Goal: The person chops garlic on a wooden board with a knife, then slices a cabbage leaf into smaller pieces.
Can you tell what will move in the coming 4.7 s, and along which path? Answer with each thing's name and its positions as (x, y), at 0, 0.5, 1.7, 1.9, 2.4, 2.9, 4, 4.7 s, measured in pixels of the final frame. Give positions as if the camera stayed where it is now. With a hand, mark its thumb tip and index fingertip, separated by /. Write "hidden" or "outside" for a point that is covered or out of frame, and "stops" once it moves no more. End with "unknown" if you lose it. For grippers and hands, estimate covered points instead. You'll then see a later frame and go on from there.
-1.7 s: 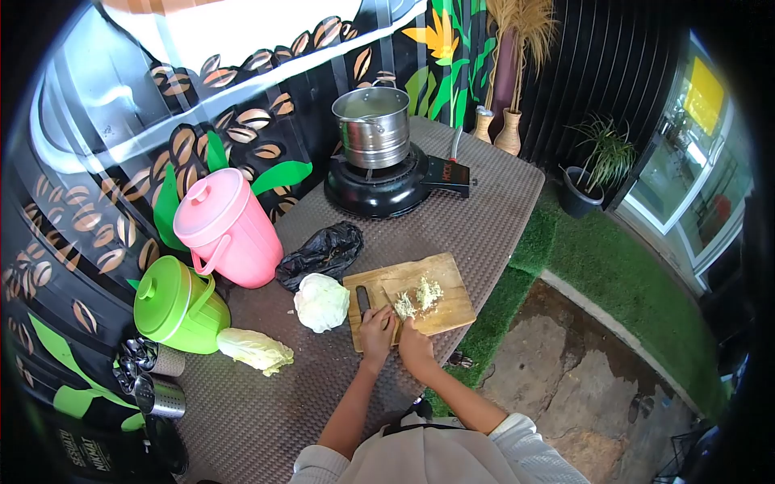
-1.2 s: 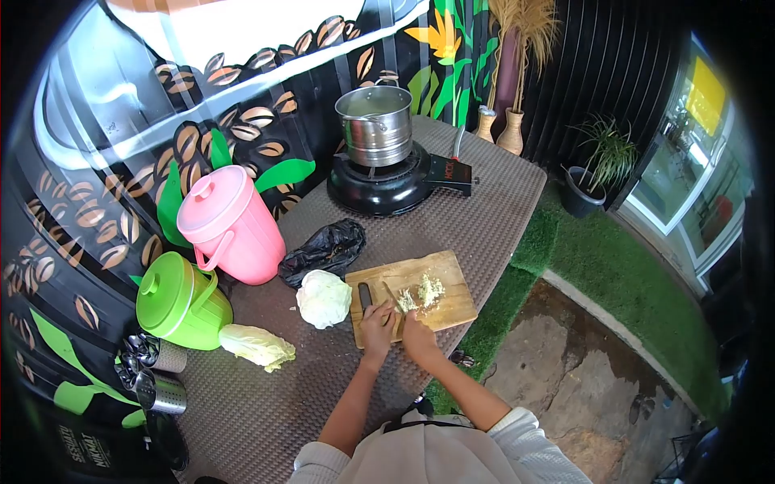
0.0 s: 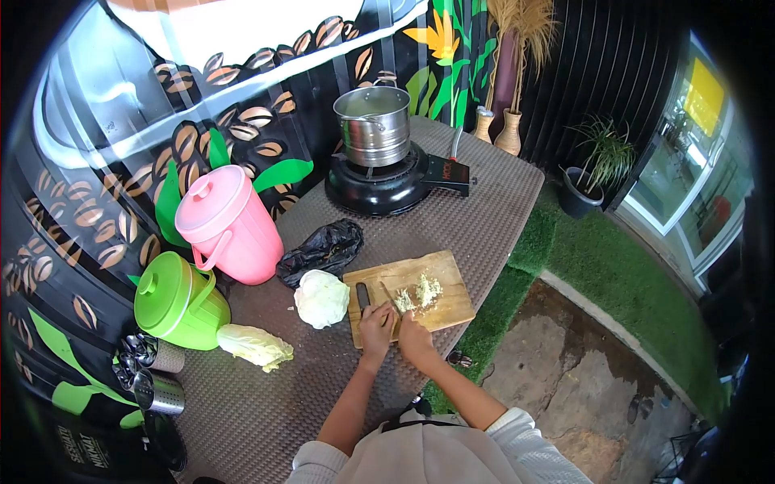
kitchen knife: (394, 302) (394, 303) (394, 309) (394, 305) (420, 300) (411, 302) (432, 308) (419, 308)
garlic being chopped: (395, 309) (394, 310) (393, 313) (393, 313) (406, 301) (406, 306) (414, 306) (411, 310)
left hand: (391, 314)/(389, 303) (392, 314)/(385, 311) (388, 314)/(384, 313) (388, 315)/(384, 314) (401, 308)/(400, 306) (380, 303)/(386, 297) (416, 315)/(412, 303) (406, 316)/(406, 308)
right hand: (404, 327)/(410, 318) (403, 326)/(409, 319) (402, 332)/(406, 326) (405, 333)/(410, 324) (426, 320)/(433, 316) (426, 319)/(433, 316) (438, 327)/(445, 324) (425, 339)/(432, 328)

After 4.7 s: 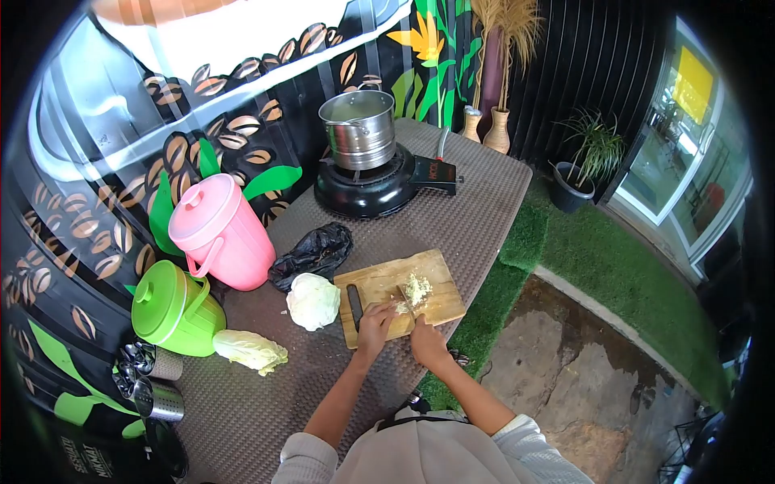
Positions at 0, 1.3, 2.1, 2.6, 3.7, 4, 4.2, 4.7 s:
kitchen knife: (409, 306) (402, 306) (396, 306) stops
right hand: (416, 337)/(423, 326) (411, 336)/(421, 320) (405, 338)/(414, 321) (406, 331)/(411, 317) stops

